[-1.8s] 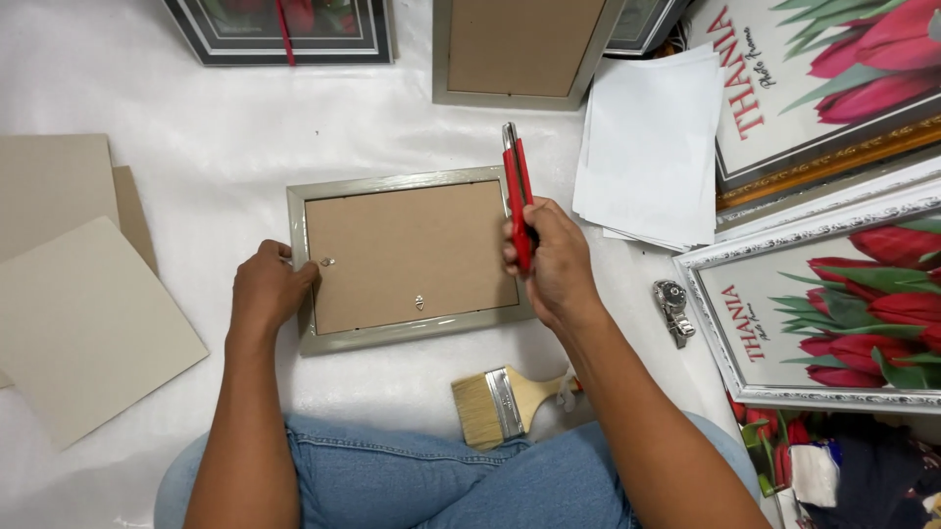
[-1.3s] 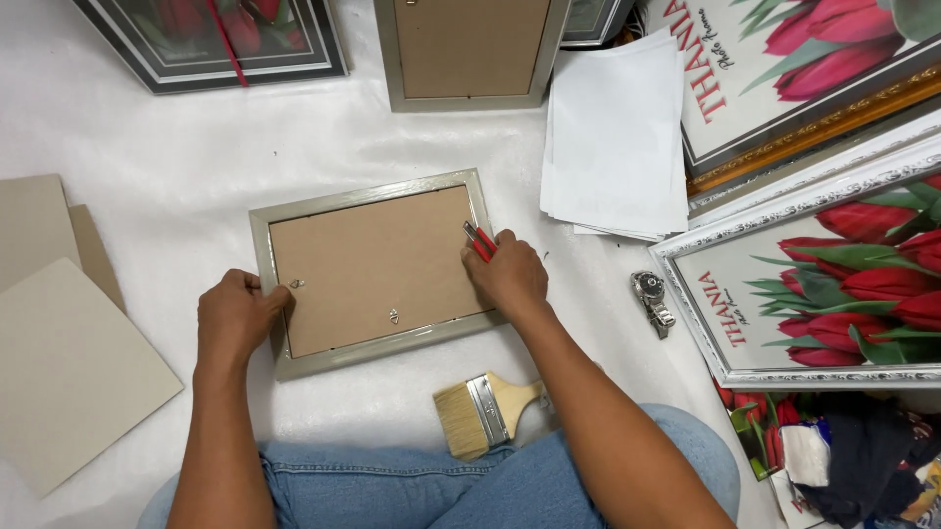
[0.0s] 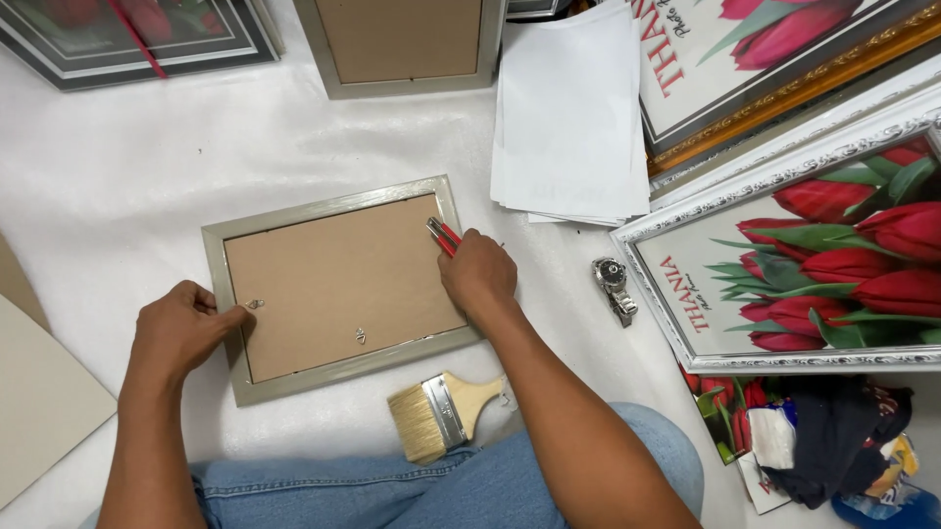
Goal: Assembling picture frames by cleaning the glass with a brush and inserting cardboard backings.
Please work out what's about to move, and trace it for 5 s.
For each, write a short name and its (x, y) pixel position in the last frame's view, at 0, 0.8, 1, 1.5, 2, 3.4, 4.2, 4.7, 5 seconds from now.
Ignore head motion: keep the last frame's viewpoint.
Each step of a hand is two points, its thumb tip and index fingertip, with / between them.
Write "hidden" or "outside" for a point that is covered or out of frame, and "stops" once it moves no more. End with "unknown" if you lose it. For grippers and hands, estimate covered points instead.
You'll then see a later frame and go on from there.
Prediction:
red utility knife: (448, 241) (444, 227) (427, 247) (444, 234) (442, 237) (439, 235) (437, 233) (482, 218) (506, 244)
brown backing board: (344, 287) (344, 287) (344, 287) (344, 287) (344, 287) (347, 290) (322, 273) (101, 183) (14, 234)
silver picture frame with glass: (344, 289) (320, 308) (281, 324) (183, 365) (166, 385) (141, 412) stops
left hand: (247, 319)/(215, 318) (232, 308)/(203, 308) (230, 300)/(209, 298) (240, 321)/(234, 323) (230, 319)/(240, 324) (237, 315)/(228, 301) (180, 273)/(194, 267) (3, 292)/outside (19, 315)/outside
right hand: (449, 258)/(465, 260) (442, 248)/(456, 230) (421, 266)/(435, 239) (444, 255)/(457, 236) (442, 259)/(457, 241) (440, 254)/(454, 237) (430, 242)/(447, 232) (464, 215)/(478, 205) (502, 251)/(519, 221)

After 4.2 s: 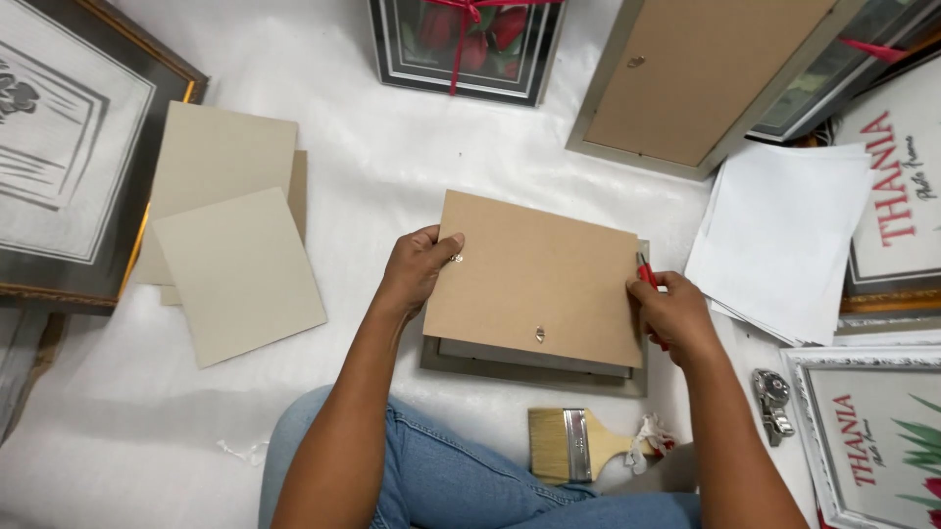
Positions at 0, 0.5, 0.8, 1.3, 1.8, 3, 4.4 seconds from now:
red utility knife: (650, 287) (691, 289) (677, 322) hidden hidden (692, 339) (692, 339)
brown backing board: (537, 282) (425, 160) (338, 173) (362, 194) stops
silver picture frame with glass: (534, 345) (534, 345) (534, 345) (561, 306) (552, 277) stops
clear plastic film: hidden (552, 299) (552, 299) (552, 299) (552, 299) (558, 291) (538, 470)
left hand: (461, 240)/(463, 240) (344, 209)/(335, 201) (320, 228)/(293, 224) (436, 244)/(414, 229) (467, 266)/(445, 248) (482, 284)/(490, 252) (493, 404)/(503, 361)
right hand: (641, 292)/(647, 290) (673, 282)/(682, 278) (671, 327)/(691, 307) (648, 315)/(655, 308) (636, 302)/(662, 277) (616, 314)/(633, 272) (606, 437)/(596, 414)

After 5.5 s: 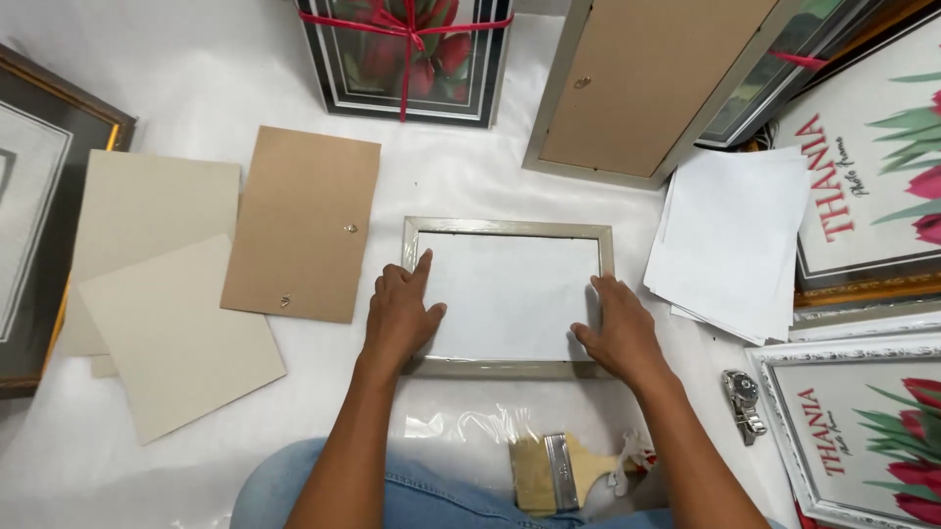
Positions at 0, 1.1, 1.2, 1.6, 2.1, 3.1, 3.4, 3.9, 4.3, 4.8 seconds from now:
white paper sheet: (507, 295) (498, 275) (491, 280) (495, 277) (773, 174) (734, 214) (735, 222) stops
wide wooden brush with orange tip: (565, 472) (565, 472) (565, 472) (565, 472) (565, 472) (565, 472) (565, 472) (580, 458) (609, 447) (661, 460)
left hand: (440, 307)/(424, 259) (440, 295)/(435, 243) (426, 295)/(423, 250) (439, 277)/(424, 253) (422, 257)/(407, 238) (438, 256)/(412, 239) (438, 260)/(411, 242) (437, 263)/(412, 241) (439, 265)/(411, 242) (465, 297)/(454, 270)
right hand: (579, 329)/(596, 282) (563, 286)/(603, 250) (565, 278)/(604, 257) (592, 293)/(591, 290) (775, 265)/(779, 276) (778, 259)/(800, 284) (618, 342)/(613, 334) (642, 452)/(636, 428) (689, 451)/(664, 410) (723, 468)/(710, 435)

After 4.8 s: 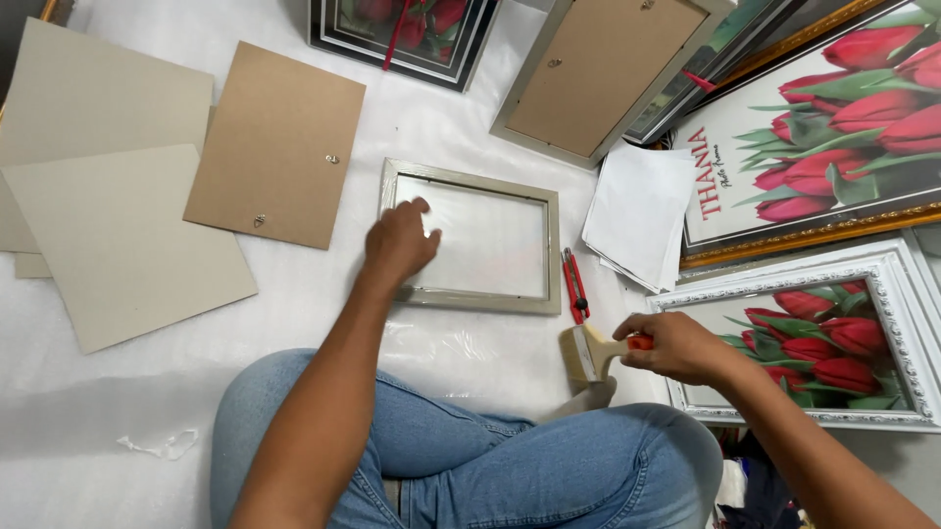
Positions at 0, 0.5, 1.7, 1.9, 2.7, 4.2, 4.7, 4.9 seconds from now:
clear plastic film: (448, 363) (443, 358) (438, 340) stops
wide wooden brush with orange tip: (590, 353) (586, 278) (480, 221) (433, 239) (536, 238) (408, 171) (532, 216) (560, 200)
left hand: (435, 234)/(424, 213) (499, 391)/(488, 370) (378, 214)/(355, 200) (383, 214)/(353, 189) (387, 218)/(353, 188) (374, 246)/(358, 219) (393, 241)/(362, 215) (398, 238)/(365, 215)
right hand: (630, 357)/(620, 341) (608, 277)/(614, 268) (507, 225)/(501, 218) (463, 243)/(457, 234) (564, 232)/(556, 231) (437, 158)/(430, 157) (563, 220)/(555, 216) (584, 206)/(579, 205)

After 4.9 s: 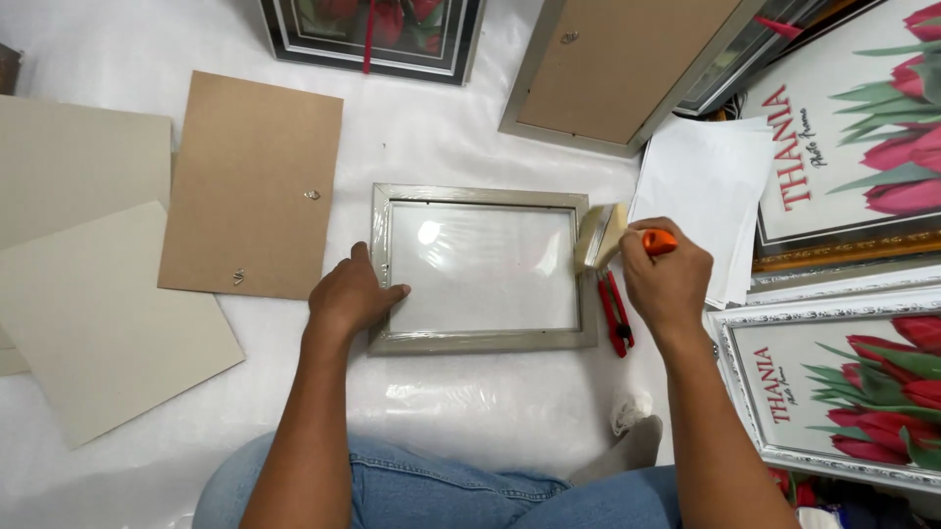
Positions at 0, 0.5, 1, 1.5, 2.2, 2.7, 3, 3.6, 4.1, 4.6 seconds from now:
wide wooden brush with orange tip: (603, 237) (587, 263) (557, 230) (560, 237) (559, 284) (503, 288) (508, 270) (578, 284) (598, 256) (484, 270)
left hand: (401, 290)/(362, 258) (398, 289)/(359, 258) (391, 298)/(359, 257) (388, 296)/(359, 258) stops
right hand: (636, 241)/(629, 236) (626, 249)/(615, 254) (579, 239)/(573, 231) (591, 239)/(589, 228) (600, 270)/(588, 266) (538, 286)/(531, 274) (551, 273)/(544, 261) (614, 282)/(606, 274) (635, 259)/(627, 252) (524, 268)/(519, 255)

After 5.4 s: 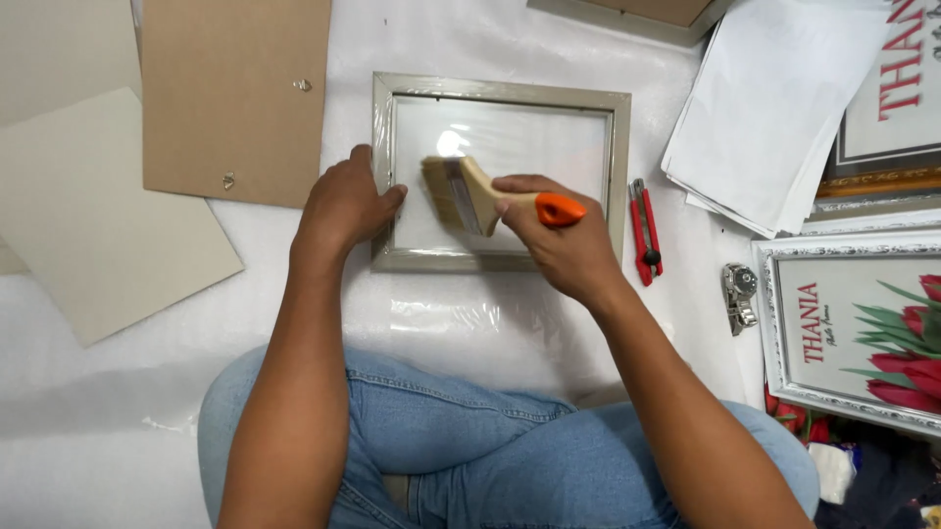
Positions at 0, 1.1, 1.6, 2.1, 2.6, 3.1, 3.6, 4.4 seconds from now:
wide wooden brush with orange tip: (470, 195) (540, 152) (640, 140) (654, 122) (617, 146) (533, 228) (600, 199) (562, 185)
left hand: (395, 193)/(363, 159) (403, 181)/(372, 146) (405, 179)/(371, 146) (405, 182)/(371, 146) (403, 177)/(370, 140) (523, 246)/(552, 164) (588, 226)/(586, 209) (565, 228)/(545, 224)
right hand: (502, 206)/(500, 186) (573, 143)/(572, 130) (676, 138)/(669, 128) (691, 128)/(690, 121) (655, 161)/(646, 132) (570, 253)/(555, 235) (764, 148)/(757, 126) (791, 163)/(761, 157)

